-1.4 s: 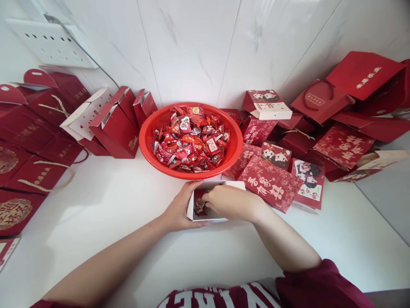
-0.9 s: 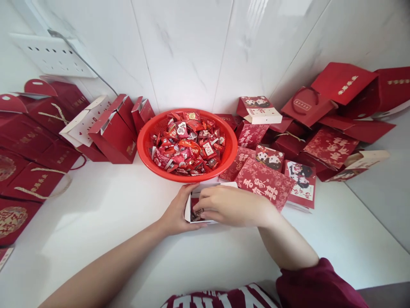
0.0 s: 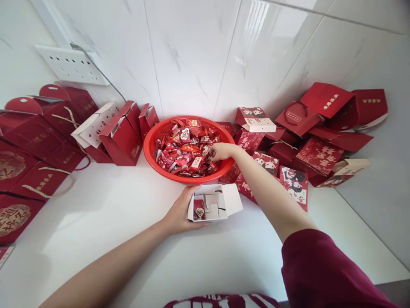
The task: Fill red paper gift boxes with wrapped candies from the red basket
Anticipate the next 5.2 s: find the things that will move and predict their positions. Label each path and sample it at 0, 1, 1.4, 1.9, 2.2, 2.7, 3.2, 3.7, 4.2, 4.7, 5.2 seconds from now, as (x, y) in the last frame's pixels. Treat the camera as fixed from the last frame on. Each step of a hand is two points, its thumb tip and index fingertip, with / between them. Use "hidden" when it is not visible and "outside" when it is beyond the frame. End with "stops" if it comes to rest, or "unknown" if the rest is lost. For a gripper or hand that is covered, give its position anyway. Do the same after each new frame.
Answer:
red candy with white lettering: (210, 155) (215, 175) (211, 204) (212, 146) (208, 145) stops
red candy with square white label: (197, 163) (197, 163) (197, 163) (197, 163) (197, 163) (197, 163) (201, 165) (213, 169) (214, 211) stops
right hand: (213, 162)/(212, 159) (225, 166)/(219, 165) (218, 196)/(213, 203) (224, 155)/(217, 150) (208, 157)/(208, 155) (211, 148)/(209, 138) (200, 167)/(201, 160) (218, 165)/(214, 165) (216, 203)/(215, 207) (212, 213)/(214, 216) (196, 166)/(194, 170)

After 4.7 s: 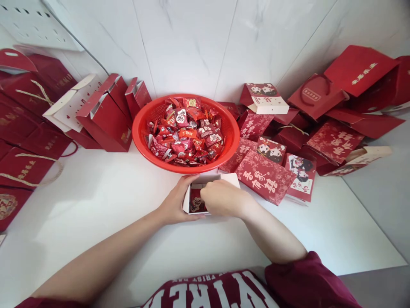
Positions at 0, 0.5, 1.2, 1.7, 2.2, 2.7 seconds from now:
red paper gift box with white lining: (204, 196) (205, 196) (205, 197) (207, 197) (212, 207) (213, 205)
small orange-red candy: hidden (188, 155) (201, 174) (206, 195) (206, 195) hidden
left hand: (204, 217)/(200, 175) (203, 218)/(199, 176) (204, 217)/(198, 176) (203, 217)/(198, 175) (179, 213)/(179, 179) (190, 215)/(201, 201)
right hand: (208, 204)/(210, 207) (191, 154)/(188, 159) (211, 174)/(205, 174) (235, 186)/(229, 184) (245, 208)/(244, 203) (227, 228)/(222, 203)

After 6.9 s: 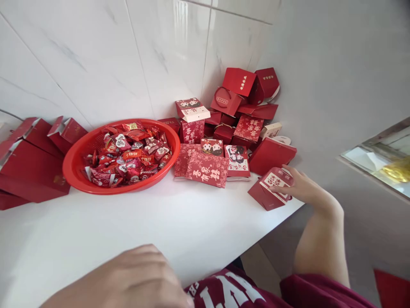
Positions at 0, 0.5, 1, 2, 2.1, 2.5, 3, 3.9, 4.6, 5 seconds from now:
red gift box with double-happiness label: (272, 188) (224, 206) (112, 246) (140, 228) (143, 218) (142, 213) (155, 214) (155, 227) (158, 229) (154, 219)

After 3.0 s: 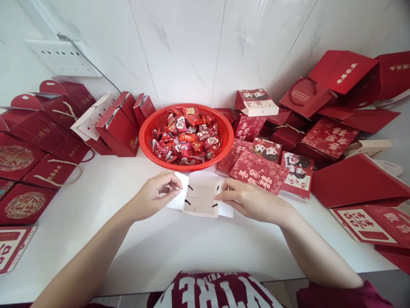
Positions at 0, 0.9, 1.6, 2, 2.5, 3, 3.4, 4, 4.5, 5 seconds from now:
red gift box with double-happiness label: (203, 195) (201, 206) (202, 209) (199, 198) (199, 193) stops
red candy with gold label: (190, 111) (190, 111) (190, 111) (190, 111) (190, 111) (190, 111) (190, 111) (190, 111) (189, 116) (196, 123)
left hand: (180, 191)/(181, 192) (187, 229)/(194, 181) (197, 234)/(198, 177) (200, 220)/(192, 176) (200, 213)/(191, 176) stops
right hand: (225, 200)/(215, 201) (215, 220)/(210, 181) (218, 217)/(205, 184) (218, 190)/(208, 175) (220, 149)/(210, 149) (203, 128)/(197, 121) (196, 140)/(198, 122) (201, 108)/(197, 110) (190, 121)/(187, 110) (193, 121)/(192, 124)

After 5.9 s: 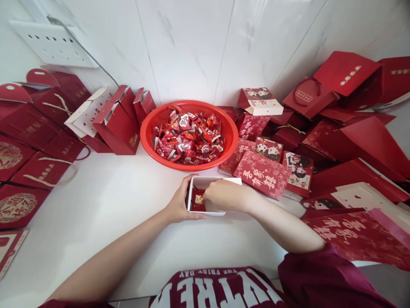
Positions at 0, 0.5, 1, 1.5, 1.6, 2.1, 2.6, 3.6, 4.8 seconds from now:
red candy with white heart label: hidden hidden (180, 147) (210, 159) (220, 176) (212, 193) (209, 201) (212, 197) (212, 197)
right hand: (212, 202)/(213, 205) (203, 203)/(205, 213) (185, 150)/(176, 146) (208, 154)/(207, 157) (216, 166)/(215, 168) (216, 184)/(213, 187) (214, 200)/(218, 206) (188, 141)/(184, 133) unknown

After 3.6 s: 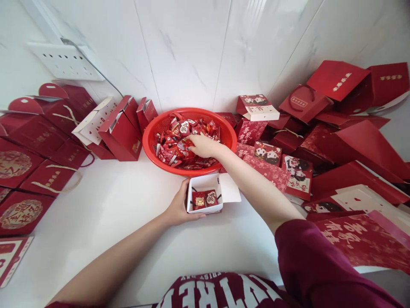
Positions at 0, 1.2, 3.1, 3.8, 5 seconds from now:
red gift box with double-happiness label: (205, 194) (207, 197) (208, 198) (210, 204) (206, 208)
small orange-red candy: (189, 143) hidden (206, 190) (206, 190) hidden
left hand: (205, 218)/(197, 178) (207, 219)/(199, 179) (207, 221)/(200, 178) (185, 213)/(182, 185) (195, 207)/(192, 186)

